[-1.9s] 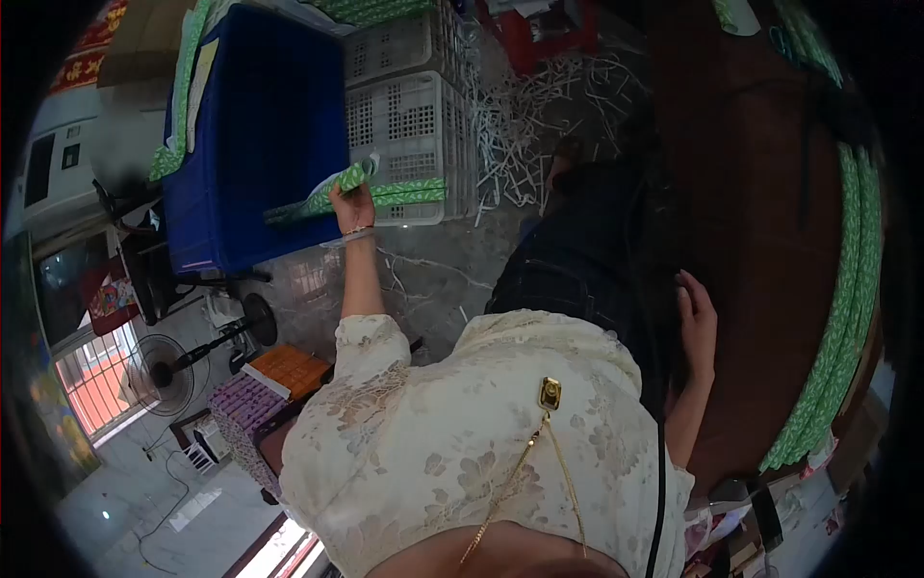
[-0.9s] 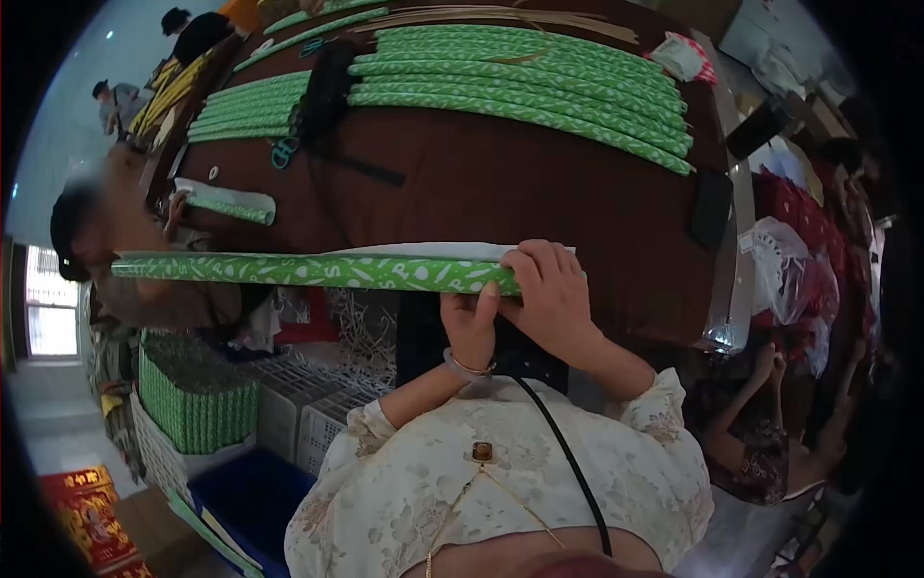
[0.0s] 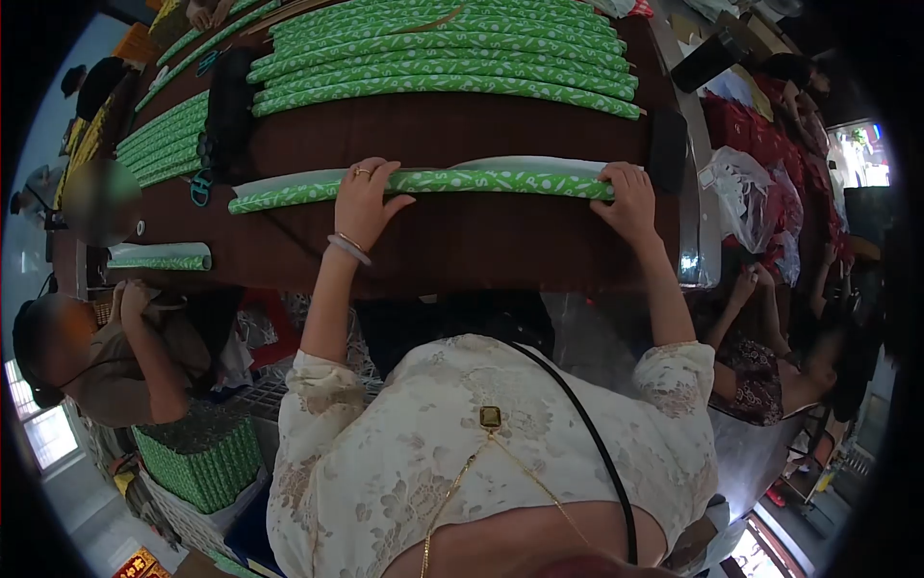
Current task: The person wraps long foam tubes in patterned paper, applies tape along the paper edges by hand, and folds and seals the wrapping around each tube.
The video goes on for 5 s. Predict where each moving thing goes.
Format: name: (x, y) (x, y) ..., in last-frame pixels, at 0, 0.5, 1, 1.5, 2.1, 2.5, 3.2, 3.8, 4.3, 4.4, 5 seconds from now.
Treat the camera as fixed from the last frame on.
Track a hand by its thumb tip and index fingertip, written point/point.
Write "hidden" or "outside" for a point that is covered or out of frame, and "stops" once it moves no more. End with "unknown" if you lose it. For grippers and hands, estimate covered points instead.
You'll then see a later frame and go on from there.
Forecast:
green patterned paper-wrapped tube: (440, 179) (443, 181) (469, 189) (469, 189) (469, 189) (465, 190) (453, 189) (427, 191) (452, 196) stops
black smartphone: (666, 150) (666, 150) (669, 134) (682, 115) (685, 86) (673, 88) (650, 92) stops
white tape roll: hidden hidden hidden hidden (679, 135) (679, 135) (669, 152) stops
left hand: (408, 196)/(397, 165) (406, 195)/(398, 173) (401, 203)/(395, 184) (402, 203)/(395, 180) (402, 205)/(395, 182) (398, 206)/(392, 185) (400, 204)/(393, 184) (401, 204)/(392, 184) (440, 213)/(437, 186) (432, 213)/(425, 182) (403, 214)/(385, 190)
right hand: (599, 196)/(605, 179) (600, 207)/(602, 185) (646, 142)/(694, 138) (663, 131)/(706, 123) (669, 97)/(692, 87) (632, 75)/(653, 64) (653, 154)/(672, 137) (545, 211)/(547, 184) (595, 226)/(600, 201) (599, 227)/(605, 202) (599, 234)/(607, 205)

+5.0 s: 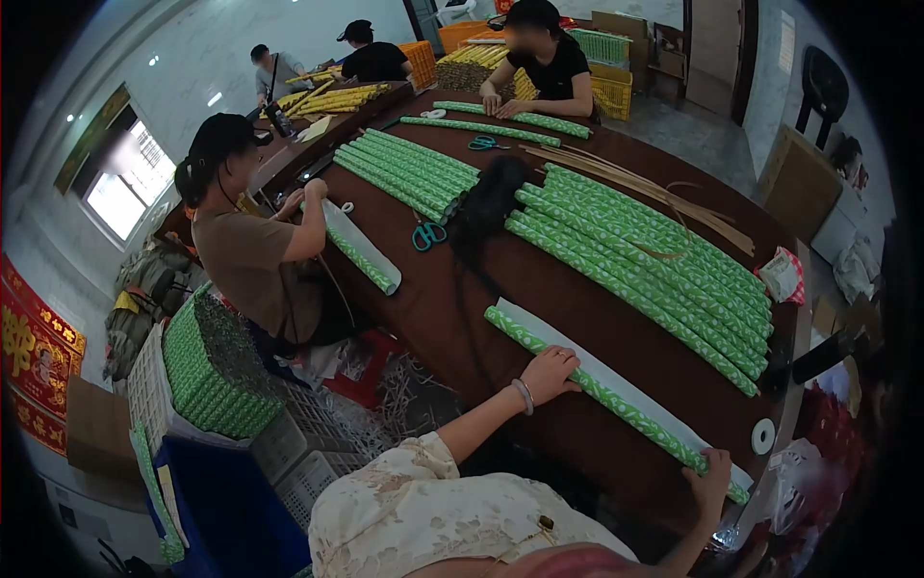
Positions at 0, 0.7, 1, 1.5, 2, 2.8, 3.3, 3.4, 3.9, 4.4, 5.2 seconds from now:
green patterned paper-wrapped tube: (614, 397) (614, 400) (616, 403) (621, 406) (622, 407) (618, 406) (618, 406) (606, 394) (607, 386) (624, 409) (645, 423)
right hand: (688, 476)/(706, 457) (685, 474)/(702, 458) (685, 474)/(703, 459) (684, 475)/(702, 460) (684, 476)/(702, 461) (683, 476)/(702, 462) (684, 474)/(701, 460) (683, 471)/(702, 457) (694, 463)/(708, 449) (724, 460)/(725, 460) (741, 471)/(748, 466)

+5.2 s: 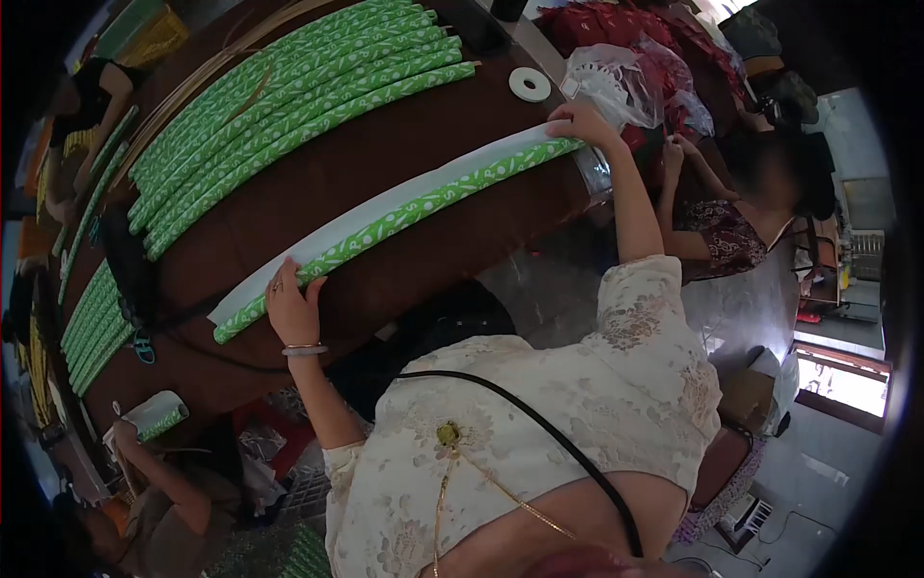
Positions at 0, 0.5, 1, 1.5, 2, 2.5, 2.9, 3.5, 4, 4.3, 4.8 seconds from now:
green patterned paper-wrapped tube: (404, 214) (392, 221) (386, 225) (382, 225) (383, 222) (385, 220) (391, 218) (398, 199) (398, 192) stops
right hand: (550, 129)/(552, 119) (545, 137)/(551, 129) (508, 153)/(510, 142) (514, 145)/(507, 139) (531, 131)/(529, 127) (554, 124)/(551, 118) (561, 120)/(559, 112) (548, 168)/(554, 159) (550, 171)/(549, 165) stops

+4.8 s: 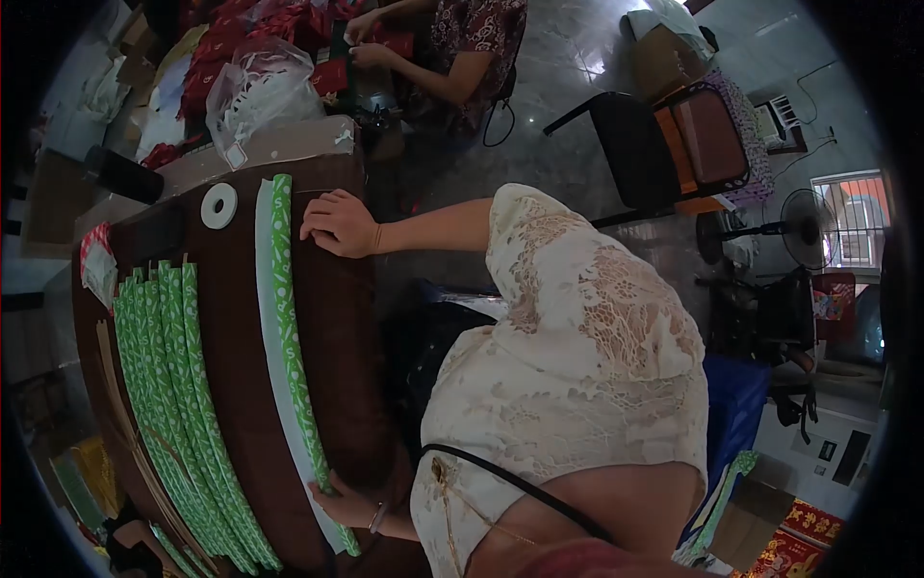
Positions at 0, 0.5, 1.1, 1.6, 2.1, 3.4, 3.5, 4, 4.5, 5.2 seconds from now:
green patterned paper-wrapped tube: (289, 364) (285, 359) (301, 370) (303, 406) (311, 443) (306, 452) (308, 459) (310, 447) (307, 445) (314, 455)
left hand: (327, 473)/(307, 484) (326, 471)/(305, 480) (328, 469)/(308, 481) (333, 474)/(315, 488) (333, 471)/(314, 487) (331, 481)/(321, 485) (331, 491)/(321, 496) (322, 494)/(309, 498) (329, 491)/(317, 491) (339, 492)/(319, 498)
right hand: (317, 233)/(310, 237) (312, 234)/(302, 233) (318, 237)/(306, 239) (311, 234)/(297, 234) (219, 274)/(201, 214) outside outside outside outside outside

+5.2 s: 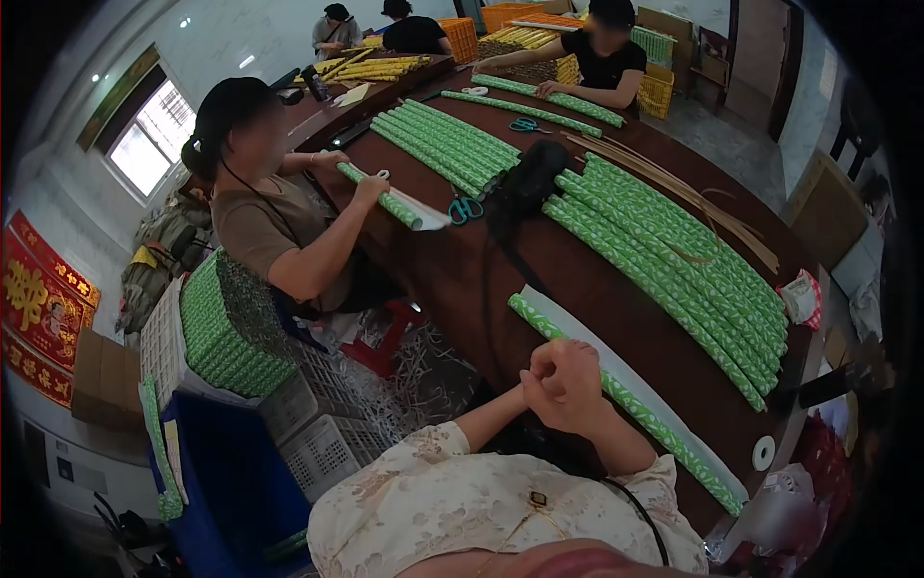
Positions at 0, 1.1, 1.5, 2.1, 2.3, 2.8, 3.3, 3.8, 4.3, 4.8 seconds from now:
green patterned paper-wrapped tube: (628, 400) (634, 404) (598, 369) (576, 354) (590, 367) (546, 372) (549, 352) (603, 364) (597, 350) (621, 384)
left hand: (586, 378)/(595, 355) (585, 378)/(598, 358) (592, 382)/(594, 359) (571, 374)/(576, 360) (538, 362)/(542, 348) (513, 384)/(510, 372) (543, 370)/(539, 362) (599, 385)/(598, 364) (605, 379)/(600, 355) (597, 383)/(598, 361)
right hand: (522, 375)/(532, 360) (598, 401)/(652, 375) (590, 420)/(671, 376) (552, 490)/(589, 465) (517, 497)/(512, 489) unknown

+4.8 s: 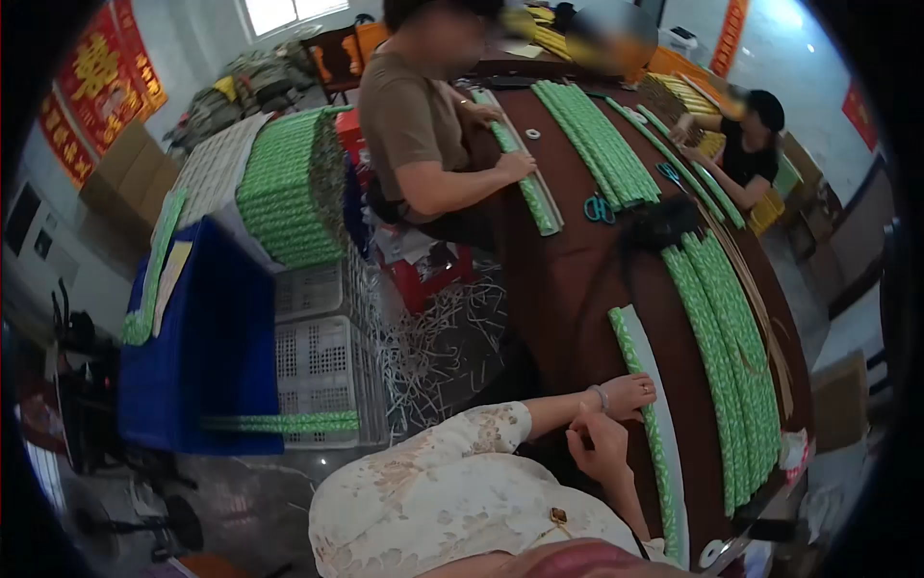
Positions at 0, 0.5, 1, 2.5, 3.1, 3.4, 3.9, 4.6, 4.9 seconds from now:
green patterned paper-wrapped tube: (657, 431) (657, 441) (646, 429) (661, 456) (657, 466) (657, 469) (658, 472) (653, 486) (656, 476)
right hand: (572, 433)/(578, 410) (655, 460)/(670, 448) (642, 463)/(662, 441) (661, 481)/(669, 477) (658, 482)/(668, 478) (655, 480)/(664, 478) (653, 482)/(667, 477) (648, 477)/(660, 472) (648, 484)/(665, 478)

